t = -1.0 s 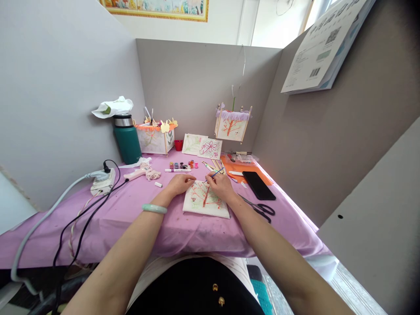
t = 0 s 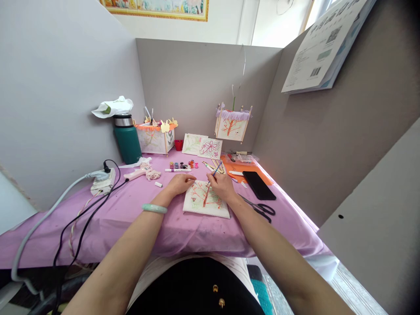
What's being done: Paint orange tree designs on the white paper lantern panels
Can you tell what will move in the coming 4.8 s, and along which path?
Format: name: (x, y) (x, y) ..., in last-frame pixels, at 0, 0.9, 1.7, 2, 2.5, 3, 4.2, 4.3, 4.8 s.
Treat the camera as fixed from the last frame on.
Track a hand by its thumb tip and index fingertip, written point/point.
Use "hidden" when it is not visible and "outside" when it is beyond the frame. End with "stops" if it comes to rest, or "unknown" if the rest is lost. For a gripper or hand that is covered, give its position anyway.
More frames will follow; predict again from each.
right hand: (208, 175)/(209, 180) (206, 176)/(208, 185) (206, 176)/(206, 182) (206, 177)/(205, 183) (204, 180)/(203, 186) (202, 181)/(200, 184) (204, 179)/(205, 187) stops

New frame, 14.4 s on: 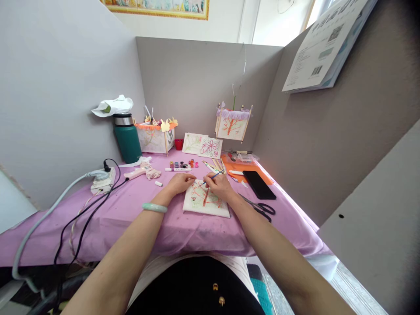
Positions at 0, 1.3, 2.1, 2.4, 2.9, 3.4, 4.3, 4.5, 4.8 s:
right hand: (206, 178)/(206, 185) (210, 173)/(209, 181) (213, 171)/(213, 178) (212, 172)/(212, 179) (212, 171)/(213, 178) (208, 173)/(208, 183) (204, 178)/(204, 183) stops

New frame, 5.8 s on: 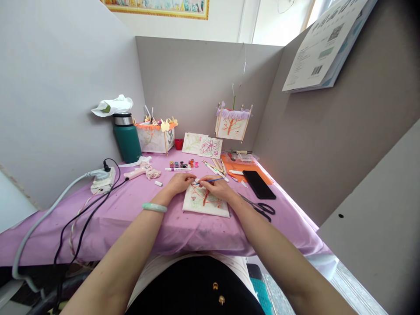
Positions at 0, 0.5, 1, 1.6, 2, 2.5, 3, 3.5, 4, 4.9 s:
thin blue paintbrush: (209, 181) (209, 179) (211, 177) (213, 175) (211, 177) (213, 176) (215, 173) (213, 176) (214, 174) (215, 174)
right hand: (202, 182)/(198, 184) (203, 179)/(202, 184) (206, 176)/(204, 183) (208, 174)/(207, 182) (206, 175)/(207, 185) (208, 174)/(208, 182) (212, 172)/(212, 179) (207, 175)/(208, 184) (209, 174)/(209, 182) (210, 173)/(211, 182)

